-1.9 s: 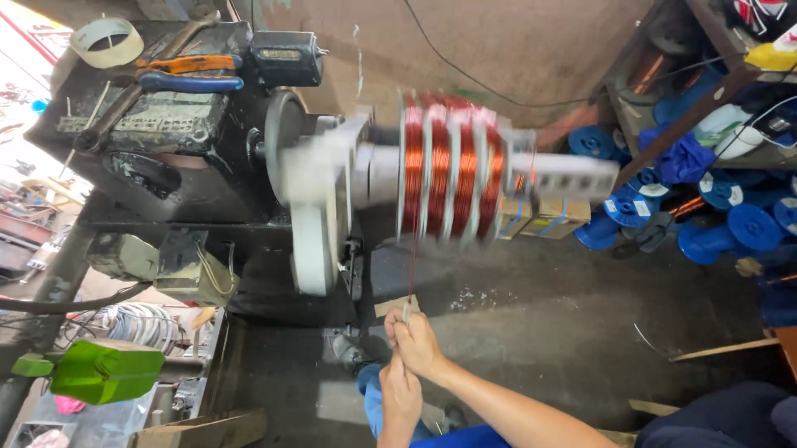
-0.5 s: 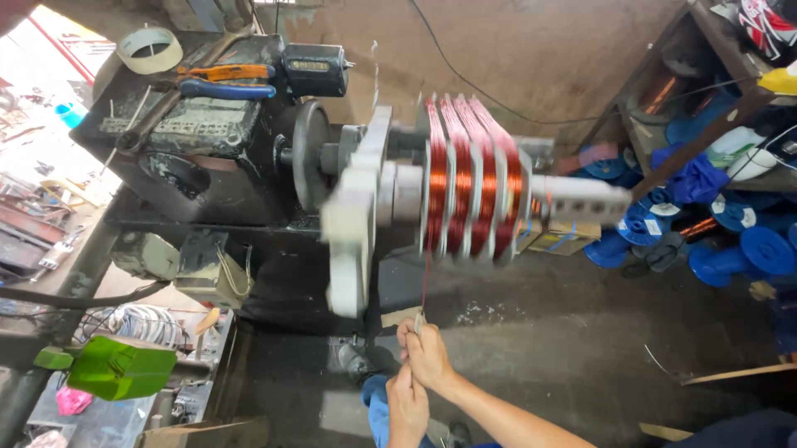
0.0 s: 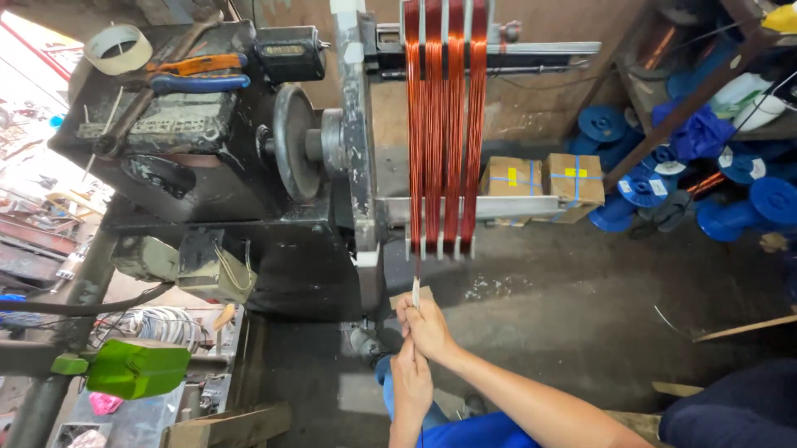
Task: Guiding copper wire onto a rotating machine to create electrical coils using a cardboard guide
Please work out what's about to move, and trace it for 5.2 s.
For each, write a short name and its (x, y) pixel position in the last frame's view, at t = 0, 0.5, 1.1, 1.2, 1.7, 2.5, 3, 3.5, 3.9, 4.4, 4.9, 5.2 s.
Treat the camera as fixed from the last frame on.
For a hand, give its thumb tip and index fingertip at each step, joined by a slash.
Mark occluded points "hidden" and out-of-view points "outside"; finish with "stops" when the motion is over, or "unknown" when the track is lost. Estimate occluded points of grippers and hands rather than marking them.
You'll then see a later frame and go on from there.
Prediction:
small white cardboard wire guide: (416, 292) (416, 271) (421, 299) (421, 294) (418, 294) (416, 301) (419, 285) (422, 310) (415, 284) (415, 281) (415, 303) (418, 306)
copper wire strand: (417, 266) (420, 237) (428, 249) (425, 245) (421, 274) (418, 273) (424, 233) (424, 276) (416, 266) (417, 257) (417, 259) (420, 283)
left hand: (417, 344)/(428, 336) (415, 327)/(426, 326) (423, 346)/(432, 340) (422, 343)/(430, 333) (418, 341)/(428, 330) (418, 349)/(426, 348) (419, 342)/(430, 334) (424, 357)/(431, 353) (416, 335)/(426, 331) (418, 333)/(426, 329) (418, 353)/(426, 350) (421, 350)/(428, 343)
right hand: (409, 313)/(404, 322) (408, 297)/(400, 305) (415, 316)/(411, 325) (413, 313)/(410, 321) (413, 308)/(409, 316) (411, 320)/(406, 327) (411, 308)/(405, 316) (416, 325)/(413, 331) (409, 307)/(405, 314) (409, 305)/(403, 311) (411, 321)/(405, 329) (414, 320)/(410, 328)

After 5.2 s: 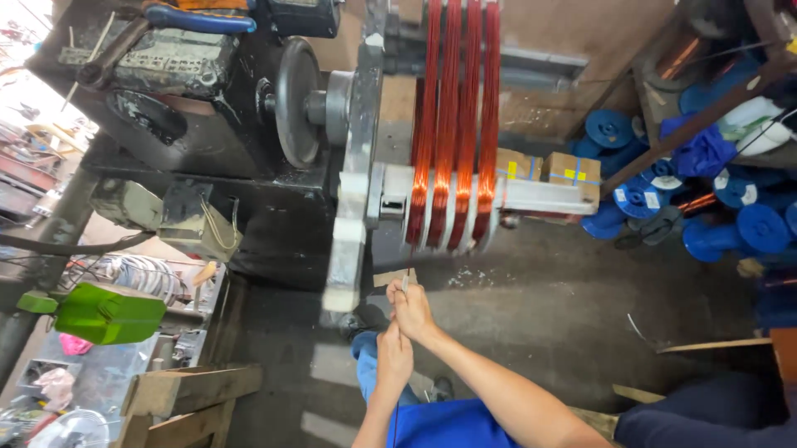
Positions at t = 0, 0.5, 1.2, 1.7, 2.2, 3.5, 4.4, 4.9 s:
small white cardboard wire guide: (405, 284) (408, 256) (407, 268) (398, 279) (392, 349) (404, 337) hidden hidden
copper wire strand: (410, 261) (414, 225) (413, 245) (403, 258) (403, 263) (418, 236) (416, 229) (407, 259)
left hand: (402, 327)/(410, 321) (399, 312)/(409, 312) (402, 323)/(410, 320) (398, 334)/(407, 332) (393, 361)/(400, 374) (406, 342)/(409, 355) (402, 335)/(409, 342) (399, 344)/(407, 337)
right hand: (399, 296)/(394, 304) (398, 277)/(395, 287) (394, 289)/(391, 296) (388, 304)/(382, 302) (381, 304)/(378, 301) (409, 273)/(407, 303) (404, 277)/(398, 297) (397, 290)/(394, 312)

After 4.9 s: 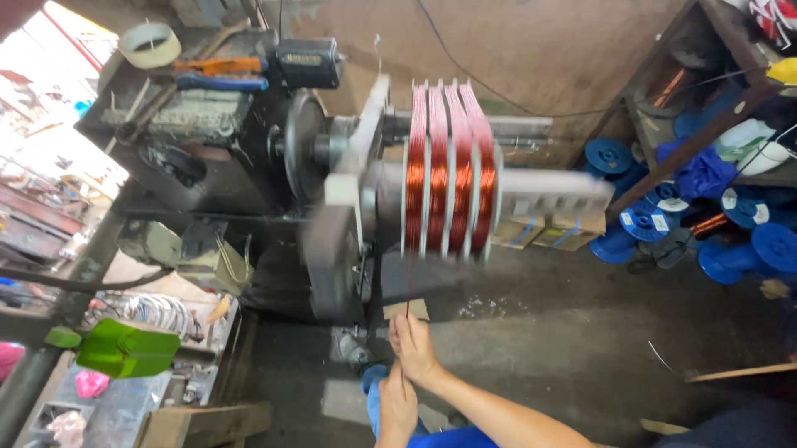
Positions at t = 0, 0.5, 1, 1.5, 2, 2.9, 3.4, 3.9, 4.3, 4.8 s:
copper wire strand: (408, 285) (408, 285) (406, 266) (405, 290) (408, 265) (409, 250) (406, 286) (411, 253) (411, 282) (411, 249)
left hand: (404, 371)/(412, 364) (404, 361)/(412, 365) (398, 357)/(407, 362) (404, 372)/(413, 367) (407, 358)/(409, 369) (407, 344)/(410, 359) (410, 363)/(416, 365) (407, 357)/(413, 356) (410, 356)/(412, 368) (407, 348)/(413, 353)
right hand: (399, 316)/(397, 338) (405, 304)/(401, 323) (399, 297)/(393, 316) (398, 317)/(394, 336) (404, 298)/(398, 316) (404, 281)/(399, 300) (402, 307)/(396, 324) (401, 300)/(396, 316) (406, 298)/(401, 316) (405, 291)/(398, 307)

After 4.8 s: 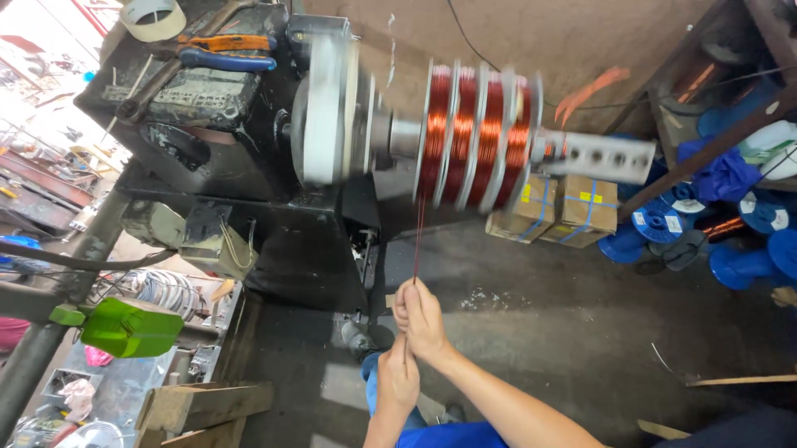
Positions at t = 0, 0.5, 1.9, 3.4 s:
copper wire strand: (417, 244) (415, 276) (414, 274) (421, 252)
left hand: (408, 344)/(414, 349) (411, 351)/(415, 362) (407, 351)/(414, 349) (420, 328)/(425, 336)
right hand: (409, 287)/(401, 303) (410, 292)/(403, 309) (405, 296)/(400, 312) (412, 266)/(408, 286)

